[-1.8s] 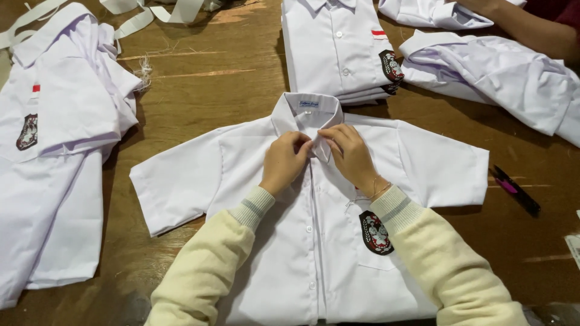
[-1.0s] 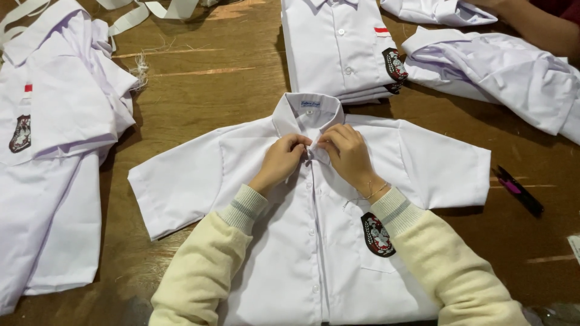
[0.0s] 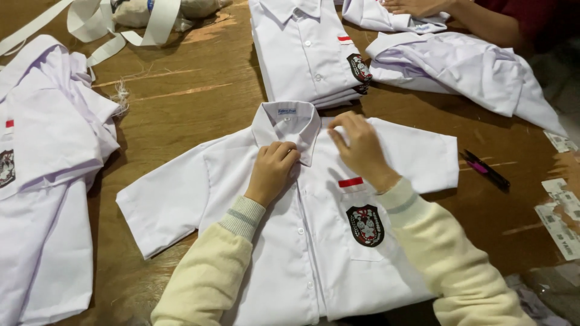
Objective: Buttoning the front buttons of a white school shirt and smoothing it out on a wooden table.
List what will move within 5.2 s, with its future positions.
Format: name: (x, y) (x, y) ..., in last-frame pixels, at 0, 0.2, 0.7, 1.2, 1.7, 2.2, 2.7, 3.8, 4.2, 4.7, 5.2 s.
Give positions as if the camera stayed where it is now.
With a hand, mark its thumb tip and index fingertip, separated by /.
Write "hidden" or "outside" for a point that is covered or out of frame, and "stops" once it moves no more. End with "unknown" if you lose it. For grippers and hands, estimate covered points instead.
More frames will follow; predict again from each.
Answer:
black and pink thread snips: (485, 170) (485, 170) (486, 169) (497, 161) (330, 151) (311, 151) stops
left hand: (298, 157)/(297, 158) (298, 157)/(297, 158) (296, 158)/(298, 157) (293, 154)/(295, 156) (293, 150)/(290, 151) (291, 146)/(288, 146) stops
right hand: (332, 131)/(333, 128) (413, 133)/(418, 125) (469, 171)/(483, 162) (480, 161)/(496, 158) (323, 155)/(321, 143) (308, 157)/(308, 147) (307, 158)/(305, 150) stops

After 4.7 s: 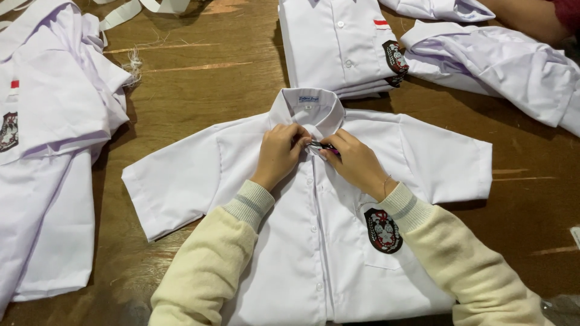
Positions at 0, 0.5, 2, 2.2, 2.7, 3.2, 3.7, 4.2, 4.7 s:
black and pink thread snips: (329, 148) (329, 148) (372, 127) (396, 125) (536, 158) (538, 173) (540, 188) stops
left hand: (312, 139)/(306, 139) (313, 138)/(307, 139) outside outside outside (194, 312)/(199, 276) (295, 146)/(303, 143) (308, 137)/(299, 108) (281, 113)/(274, 94)
right hand: (323, 152)/(322, 144) (324, 152)/(322, 145) (374, 113)/(360, 111) (394, 109)/(387, 102) (526, 155)/(535, 148) (514, 166)/(537, 152) (325, 155)/(317, 141) (313, 135)/(326, 104) (338, 114)/(346, 88)

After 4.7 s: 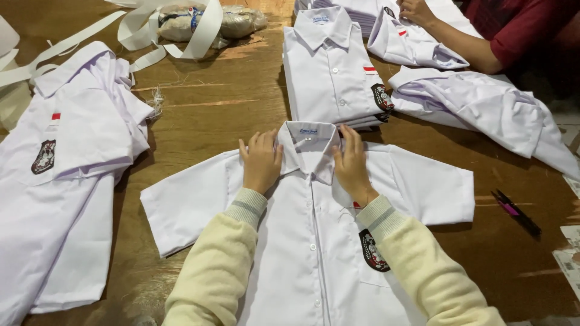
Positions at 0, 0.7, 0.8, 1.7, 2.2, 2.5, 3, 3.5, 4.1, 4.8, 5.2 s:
white short-sleeved school shirt: (315, 232) (319, 237) (318, 236) (318, 240) stops
left hand: (283, 146)/(277, 130) (285, 144)/(270, 133) (284, 140)/(269, 136) (333, 138)/(328, 143) (334, 141)/(326, 143) (343, 147)/(347, 147) (342, 152)/(351, 145) (345, 170)/(346, 150) (309, 145)/(317, 131) (220, 309)/(198, 325) (220, 323)/outside
right hand: (334, 147)/(341, 125) (348, 146)/(355, 139) (343, 142)/(351, 135) (423, 165)/(434, 168) (439, 171)/(453, 181) (454, 176)/(461, 181) (454, 182)/(476, 165) (416, 204)/(425, 183) (396, 184)/(407, 160) (305, 167)/(307, 158) (337, 242)/(338, 224)

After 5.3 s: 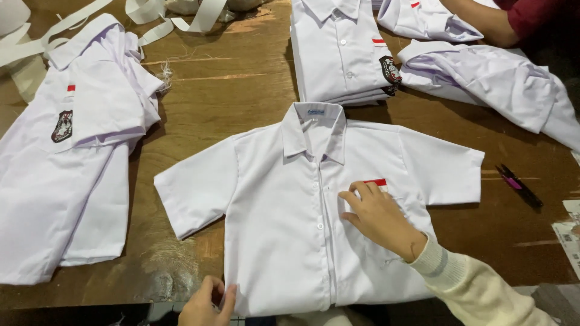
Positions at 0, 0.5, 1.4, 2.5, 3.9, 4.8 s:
left hand: (235, 288)/(224, 300) (233, 188)/(226, 191) (213, 158)/(197, 168) (200, 196)/(188, 185) (300, 141)/(308, 120) (299, 159)/(304, 152)
right hand: (345, 216)/(344, 198) (301, 154)/(308, 149) (289, 135)/(296, 134) (289, 136)/(296, 135) (313, 143)/(310, 121) (316, 177)/(334, 170)

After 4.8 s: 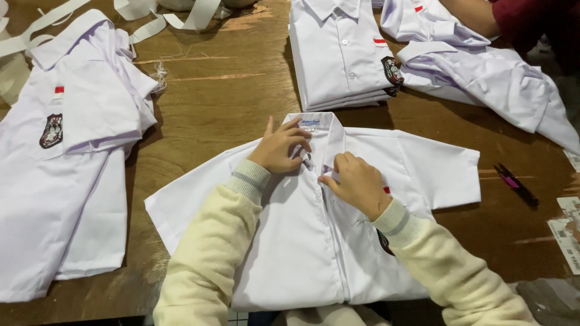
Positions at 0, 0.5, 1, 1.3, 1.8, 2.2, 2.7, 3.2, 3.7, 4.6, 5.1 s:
left hand: (302, 161)/(307, 154) (312, 156)/(311, 150) (319, 162)/(318, 158) (322, 155)/(317, 157) (324, 154)/(321, 153) (317, 160)/(320, 159) (318, 164)/(315, 157) (315, 162)/(312, 155) (318, 152)/(316, 144) (315, 152)/(308, 139) (315, 152)/(310, 140)
right hand: (320, 179)/(339, 173) (334, 155)/(338, 154) (326, 176)/(321, 169) (328, 174)/(329, 153) (325, 149)/(327, 154) (322, 154)/(326, 158) (320, 155)/(325, 162) (322, 158)/(330, 168) (323, 158)/(326, 166) (314, 151)/(319, 160) (316, 154)/(323, 165)

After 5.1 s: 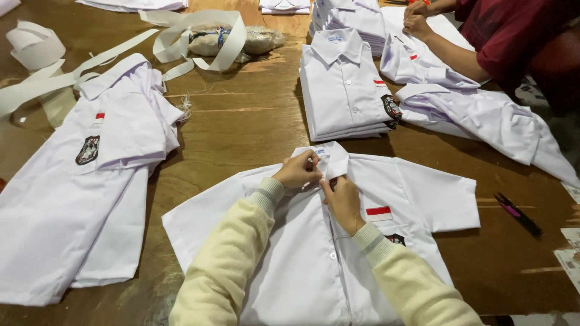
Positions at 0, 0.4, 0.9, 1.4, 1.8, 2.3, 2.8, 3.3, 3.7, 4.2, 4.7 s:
left hand: (320, 177)/(316, 165) (319, 178)/(317, 167) (314, 177)/(320, 166) (312, 178)/(319, 163) (313, 176)/(320, 160) (314, 172)/(316, 162) (321, 184)/(318, 175) (333, 189)/(326, 175) (332, 181)/(330, 181) (333, 175)/(332, 179) (331, 183)/(329, 177)
right hand: (322, 178)/(328, 189) (322, 182)/(329, 184) (323, 180)/(326, 176) (328, 179)/(327, 180) (324, 177)/(322, 181) (323, 180)/(322, 182) (324, 180)/(331, 182) (329, 178)/(333, 183) (328, 181)/(332, 180) (338, 173)/(342, 178) (336, 172)/(343, 178)

